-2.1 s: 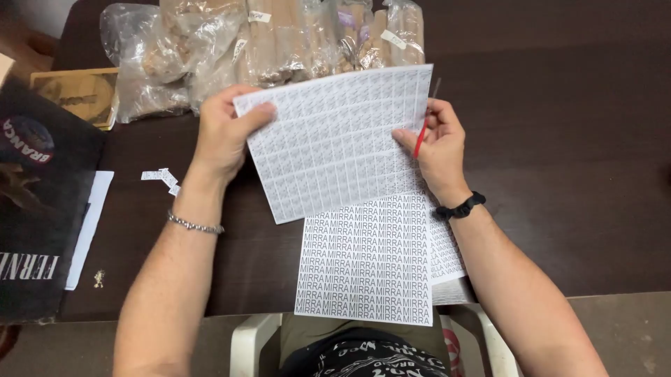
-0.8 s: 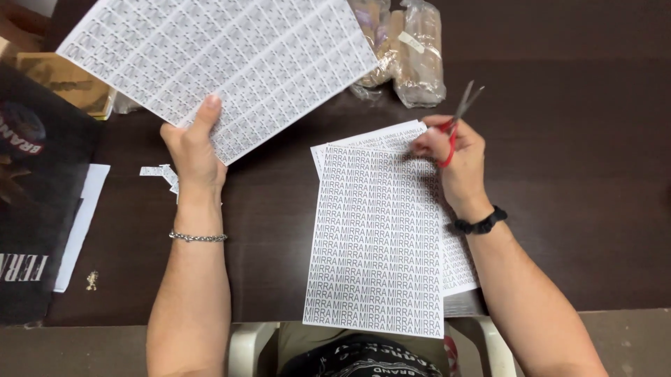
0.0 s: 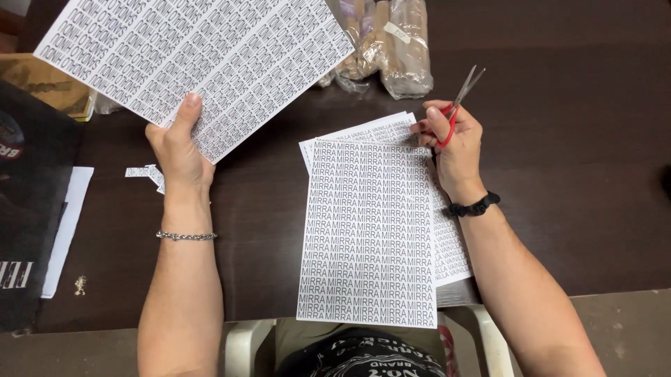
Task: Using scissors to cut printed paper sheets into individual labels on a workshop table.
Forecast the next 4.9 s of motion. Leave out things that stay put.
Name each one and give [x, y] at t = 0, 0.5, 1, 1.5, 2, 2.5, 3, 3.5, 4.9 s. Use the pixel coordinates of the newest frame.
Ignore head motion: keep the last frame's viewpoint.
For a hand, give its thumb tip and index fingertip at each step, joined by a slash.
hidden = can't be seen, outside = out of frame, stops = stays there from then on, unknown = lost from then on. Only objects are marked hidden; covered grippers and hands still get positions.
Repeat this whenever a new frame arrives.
red-handled scissors: [455, 107] [455, 106] [445, 109] [483, 102] [490, 101] [483, 101] [481, 100] [480, 97] [452, 111]
printed SAND+CITRON label sheet: [199, 50] [209, 54] [300, 90] [401, 62] [425, 43] [416, 43] [413, 44] [410, 46] [351, 84]
tiny white paper scrap: [412, 198] [412, 198] [412, 198] [412, 198] hidden hidden hidden [203, 151] [189, 133]
left hand: [198, 95]/[172, 104] [206, 95]/[186, 97] [279, 116]/[254, 121] [260, 104]/[244, 108] [406, 192]/[414, 203] [407, 190]/[412, 203] [365, 178]/[370, 187] [184, 161]/[198, 152] [311, 145]/[321, 160]
right hand: [429, 106]/[425, 104] [427, 106]/[427, 103] [409, 123]/[419, 97] [454, 103]/[471, 93] [459, 99]/[471, 95] [458, 102]/[468, 96] [458, 102]/[468, 95] [453, 102]/[467, 94] [418, 122]/[435, 105]

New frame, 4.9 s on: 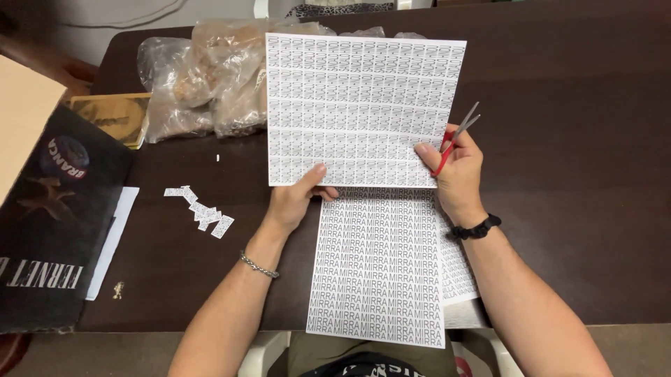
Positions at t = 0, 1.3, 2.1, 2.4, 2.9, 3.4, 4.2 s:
red-handled scissors: [454, 137] [390, 180] stops
printed SAND+CITRON label sheet: [359, 115] [282, 100] [280, 103] [277, 105] [275, 107] [274, 107] [281, 110]
left hand: [323, 169]/[332, 182] [305, 165]/[317, 180] [304, 163]/[314, 177] [303, 163]/[314, 176] [302, 163]/[313, 176] [302, 165]/[314, 181] [306, 168]/[318, 186]
right hand: [422, 148]/[438, 132] [371, 198]/[369, 179] [369, 199]/[368, 181] [369, 201]/[368, 182] [365, 200]/[366, 185] [364, 202]/[366, 192] [366, 195]/[367, 185]

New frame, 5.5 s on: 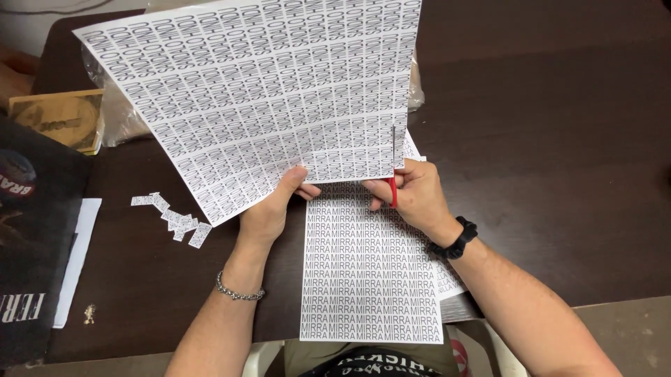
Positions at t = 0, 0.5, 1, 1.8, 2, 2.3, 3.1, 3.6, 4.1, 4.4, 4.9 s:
red-handled scissors: [394, 170] [403, 170] [403, 169] [416, 161] [412, 160] [404, 166] [399, 166] [399, 167] stops
printed SAND+CITRON label sheet: [278, 105] [295, 108] [295, 107] [308, 94] [310, 98] [312, 147] [299, 126] [298, 127] [301, 131] stops
left hand: [303, 173]/[314, 192] [312, 178]/[319, 198] [312, 179]/[319, 199] [234, 158]/[228, 132] [249, 157]/[233, 138] [261, 160]/[247, 148] [236, 159]/[240, 167] [233, 159]/[237, 164] [236, 159]/[238, 163] [240, 160]/[240, 164] [243, 161]/[240, 165]
right hand: [371, 187]/[372, 181] [368, 184]/[374, 178] [369, 185]/[376, 180] [376, 169]/[387, 167] [374, 168]/[389, 169] [380, 178]/[392, 176] [363, 184]/[371, 175] [366, 184]/[374, 174] stops

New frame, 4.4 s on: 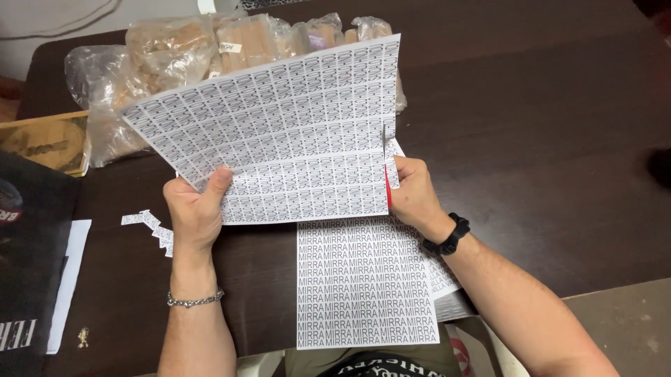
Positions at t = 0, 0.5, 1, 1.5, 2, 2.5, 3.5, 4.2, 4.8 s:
red-handled scissors: [386, 169] [385, 169] [392, 168] [386, 171] [382, 170] [387, 168] [390, 163] [395, 161] [397, 155]
printed SAND+CITRON label sheet: [286, 141] [284, 140] [291, 149] [286, 148] [290, 161] [294, 165] [298, 172] [301, 179] [303, 185]
left hand: [224, 172]/[226, 176] [227, 173]/[225, 178] [234, 171]/[228, 176] [237, 173]/[227, 177] [222, 172]/[221, 173] [226, 175]/[224, 176] [233, 177]/[230, 178] [237, 178]/[233, 180] [243, 180]/[239, 182]
right hand: [347, 184]/[360, 180] [347, 183]/[359, 178] [352, 177]/[368, 180] [347, 180]/[359, 176] [347, 182]/[357, 180] [357, 180]/[366, 180] [368, 179]/[370, 168] [367, 175]/[368, 164] [370, 167]/[370, 153]

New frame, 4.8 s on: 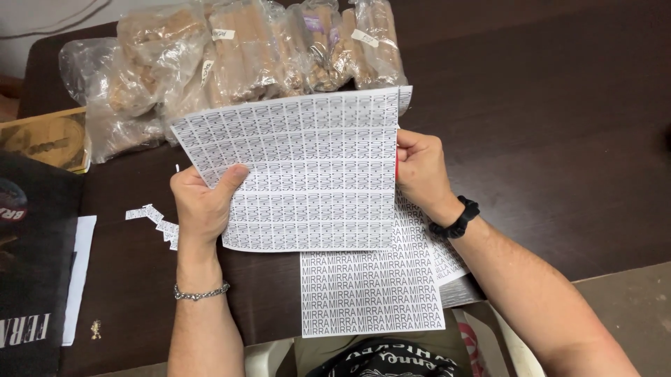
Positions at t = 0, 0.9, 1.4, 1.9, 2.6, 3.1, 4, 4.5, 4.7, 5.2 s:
red-handled scissors: [397, 139] [487, 98] [445, 106] [380, 149] [378, 154] [389, 142] [358, 172] [386, 146] [396, 138] [385, 148]
strip of printed labels: hidden [407, 134] [386, 132] [341, 168] [337, 173] [279, 162] [282, 166] [297, 147] [346, 144] [351, 178]
left hand: [241, 171]/[237, 173] [334, 167]/[329, 151] [351, 123]/[360, 122] [328, 144]/[333, 154] [358, 178]/[351, 201] [331, 151]/[336, 162] [332, 152]/[340, 158] [351, 172]/[347, 173] [353, 196]/[346, 209] [358, 208]/[356, 216]
right hand: [369, 154]/[370, 139] [471, 87]/[451, 96] [404, 108]/[411, 107] [350, 177]/[356, 161] [353, 180]/[356, 162] [355, 162]/[361, 149] [332, 198]/[337, 190] [363, 154]/[356, 149] [359, 153]/[371, 144] [344, 167]/[359, 156]

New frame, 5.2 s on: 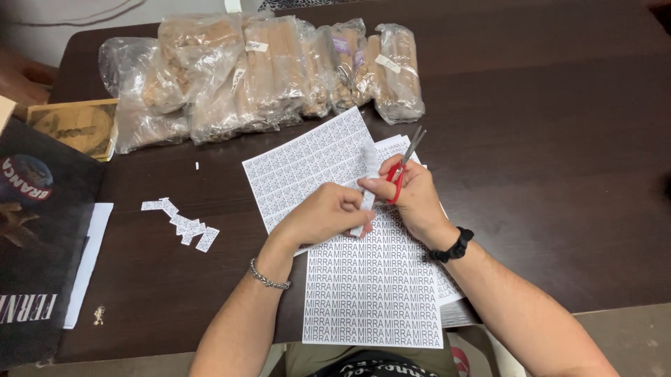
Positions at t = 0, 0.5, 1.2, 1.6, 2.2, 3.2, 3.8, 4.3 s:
red-handled scissors: [402, 167] [462, 138] [410, 166] [375, 185] [377, 186] [371, 187] [371, 187] [387, 174]
strip of printed labels: [367, 191] [376, 161] [320, 170] [287, 166] [305, 171] [332, 162] [331, 163] [319, 166]
left hand: [372, 220]/[368, 227] [341, 192]/[339, 202] [354, 172]/[353, 178] [332, 157]/[338, 163] [342, 176]/[343, 180] [346, 157]/[342, 169] [350, 161]/[349, 172] [350, 167]/[350, 174]
right hand: [361, 180]/[376, 172] [422, 134]/[440, 130] [370, 174]/[383, 163] [345, 200]/[348, 189] [344, 200]/[347, 191] [342, 207]/[346, 199] [343, 206]/[349, 204] [360, 186]/[356, 181]

